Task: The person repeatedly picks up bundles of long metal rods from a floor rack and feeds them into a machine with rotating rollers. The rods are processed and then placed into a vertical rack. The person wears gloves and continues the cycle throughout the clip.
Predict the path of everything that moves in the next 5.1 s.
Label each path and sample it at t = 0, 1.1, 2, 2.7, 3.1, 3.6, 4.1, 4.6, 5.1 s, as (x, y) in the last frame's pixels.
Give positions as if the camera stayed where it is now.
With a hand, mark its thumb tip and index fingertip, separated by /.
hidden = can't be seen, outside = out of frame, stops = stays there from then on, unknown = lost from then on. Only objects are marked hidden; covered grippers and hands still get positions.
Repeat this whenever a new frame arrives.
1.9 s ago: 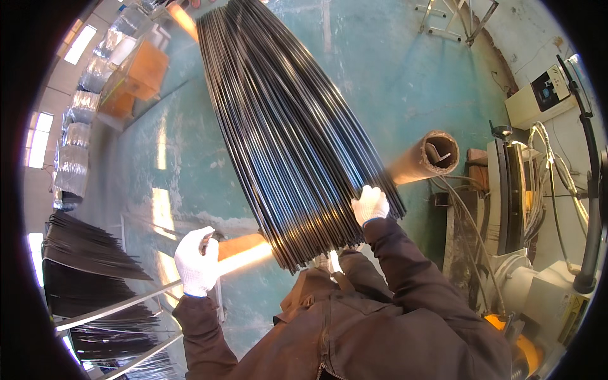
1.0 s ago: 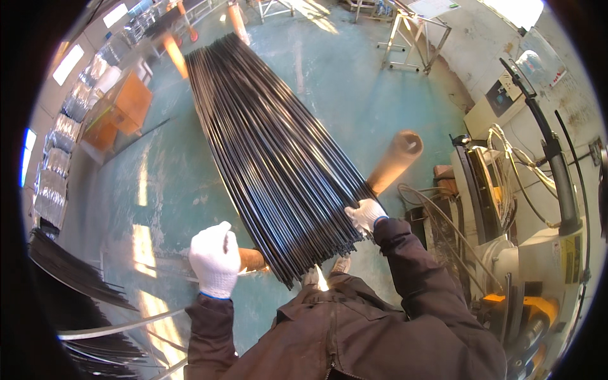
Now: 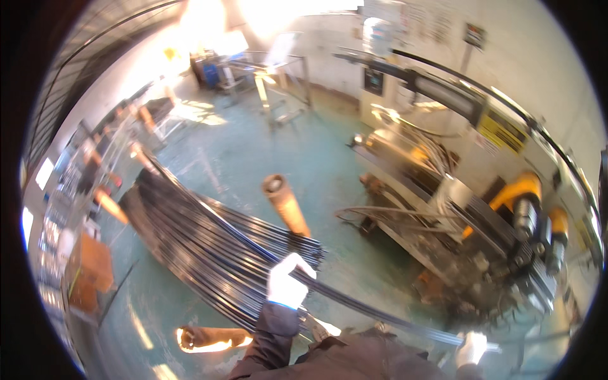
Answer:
bundle of long dark metal rods: (290, 272) (495, 236) (499, 250) (504, 250) (491, 258) (498, 238) (473, 229) (473, 235) (492, 240)
left hand: (298, 263)/(301, 272) (394, 143)/(398, 151) (412, 151)/(416, 156) (413, 152)/(418, 158) (429, 167)/(432, 173) (405, 151)/(412, 155) (330, 112)/(335, 115) (324, 107)/(330, 111) (326, 145)/(336, 151)
right hand: (463, 335)/(467, 339) (537, 281)/(535, 273) (513, 264)/(510, 265) (523, 266)/(516, 265) (506, 283)/(499, 286) (471, 319)/(465, 322) (428, 347)/(425, 348) (437, 327)/(430, 332) (434, 320)/(428, 325)

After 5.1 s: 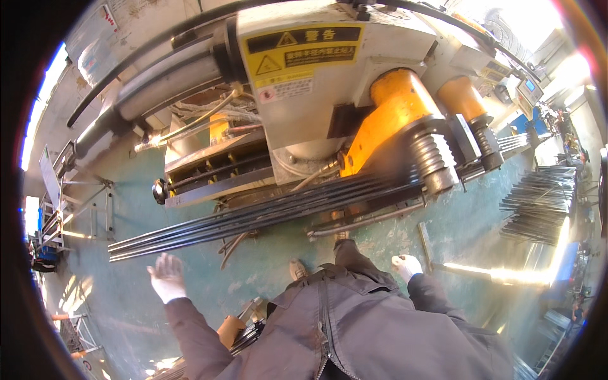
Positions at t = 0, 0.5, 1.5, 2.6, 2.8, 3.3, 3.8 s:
bundle of long dark metal rods: (389, 184) (389, 184) (421, 167) (454, 163) (456, 166) (453, 166) (447, 164)
left hand: (149, 267)/(159, 256) (274, 237)/(273, 235) (200, 228)/(209, 204) outside (500, 6)/outside (503, 14)/outside outside
right hand: (393, 258)/(393, 262) (409, 228)/(410, 232) (459, 180)/(452, 174) (451, 145)/(447, 136) (455, 144)/(451, 136) (454, 144)/(448, 136) (444, 149)/(442, 139)

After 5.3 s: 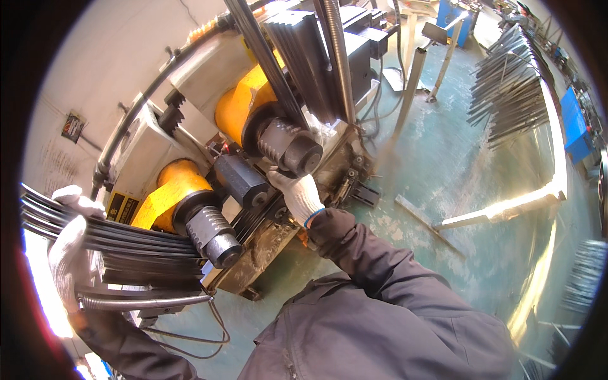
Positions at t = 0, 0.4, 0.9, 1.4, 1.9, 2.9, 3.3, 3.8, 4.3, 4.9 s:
bundle of long dark metal rods: (255, 218) (256, 217) (261, 218) (431, 253) (564, 188) hidden hidden hidden hidden hidden
left hand: (74, 246)/(75, 207) (84, 225)/(76, 203) (75, 239)/(71, 220) outside (391, 291)/(396, 289) outside outside outside stops
right hand: (272, 173)/(272, 168) (269, 179)/(271, 168) (266, 178)/(267, 169) (434, 228)/(432, 228) (567, 181)/(569, 178) (412, 287)/(407, 278) (331, 369)/(317, 362) outside outside outside

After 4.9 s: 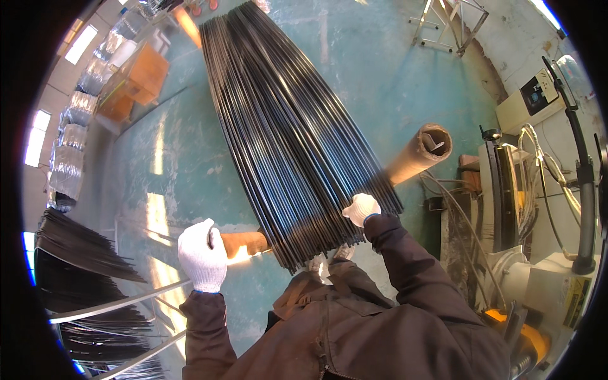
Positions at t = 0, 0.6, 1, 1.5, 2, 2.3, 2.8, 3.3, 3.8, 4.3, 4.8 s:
bundle of long dark metal rods: (309, 128) (313, 178) (324, 219) (340, 241) (363, 260) (408, 251) (344, 233) (293, 153) (321, 222) (376, 336) (461, 378)
left hand: (213, 231)/(209, 224) (316, 243)/(318, 240) (318, 241)/(319, 241) (317, 199)/(330, 213) (384, 259)/(379, 266) (436, 254)/(433, 261) (346, 262)/(350, 262) (266, 262)/(267, 258) (302, 224)/(306, 233) (366, 233)/(372, 239) (513, 328)/(506, 332)
right hand: (344, 210)/(355, 208) (371, 283)/(380, 291) (370, 329)/(383, 331) (390, 370)/(400, 374) outside outside (383, 331)/(390, 332) (337, 244)/(343, 244) (367, 359)/(379, 356) outside outside

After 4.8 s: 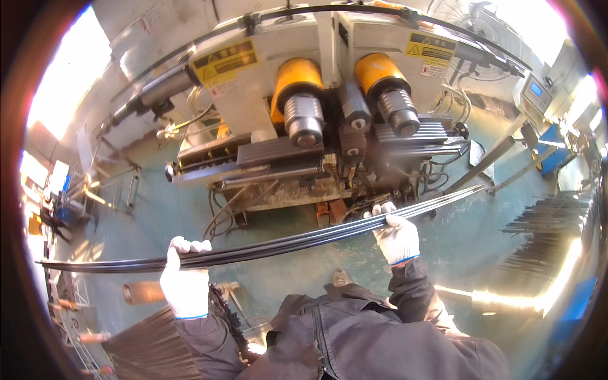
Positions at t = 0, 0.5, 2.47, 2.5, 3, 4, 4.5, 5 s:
bundle of long dark metal rods: (290, 244) (292, 181) (332, 164) (332, 163) (279, 156) (237, 165) (294, 169) (335, 206)
left hand: (165, 249)/(176, 249) (149, 199)/(155, 199) (199, 162)/(212, 160) (198, 162)/(213, 159) (152, 181)/(161, 176) (119, 192)/(123, 187) (114, 193)/(121, 189) (144, 213)/(153, 206)
right hand: (393, 219)/(394, 207) (391, 157)/(385, 153) (364, 183)/(362, 191) (361, 185)/(360, 193) (372, 242)/(374, 246) (332, 250)/(334, 258) (322, 248)/(329, 255) (352, 240)/(354, 241)

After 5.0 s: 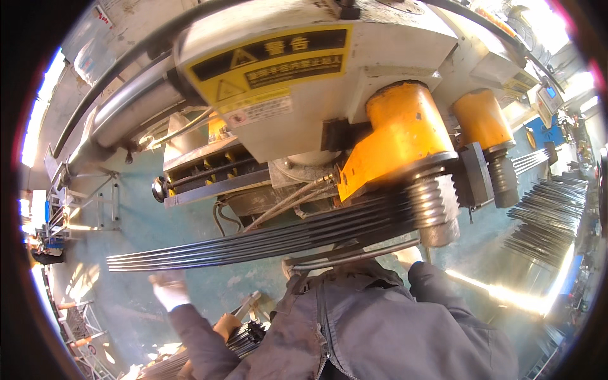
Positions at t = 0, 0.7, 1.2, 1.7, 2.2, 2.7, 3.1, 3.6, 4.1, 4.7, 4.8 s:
bundle of long dark metal rods: (371, 217) (359, 196) (404, 173) (394, 169) (391, 172) (386, 178) (389, 173) (389, 175) (389, 175) (383, 182) (382, 183)
left hand: (152, 274)/(159, 261) (231, 245)/(242, 238) (191, 248)/(198, 229) (135, 243)/(148, 224) unknown
right hand: (393, 254)/(393, 253) (405, 245)/(404, 247) (464, 206)/(455, 195) (468, 179)/(455, 173) (465, 172)/(461, 162) (451, 184)/(456, 159) (449, 180)/(454, 158) (453, 179)/(454, 160) (452, 180)/(454, 160) (449, 170)/(446, 162) (449, 170)/(447, 162)

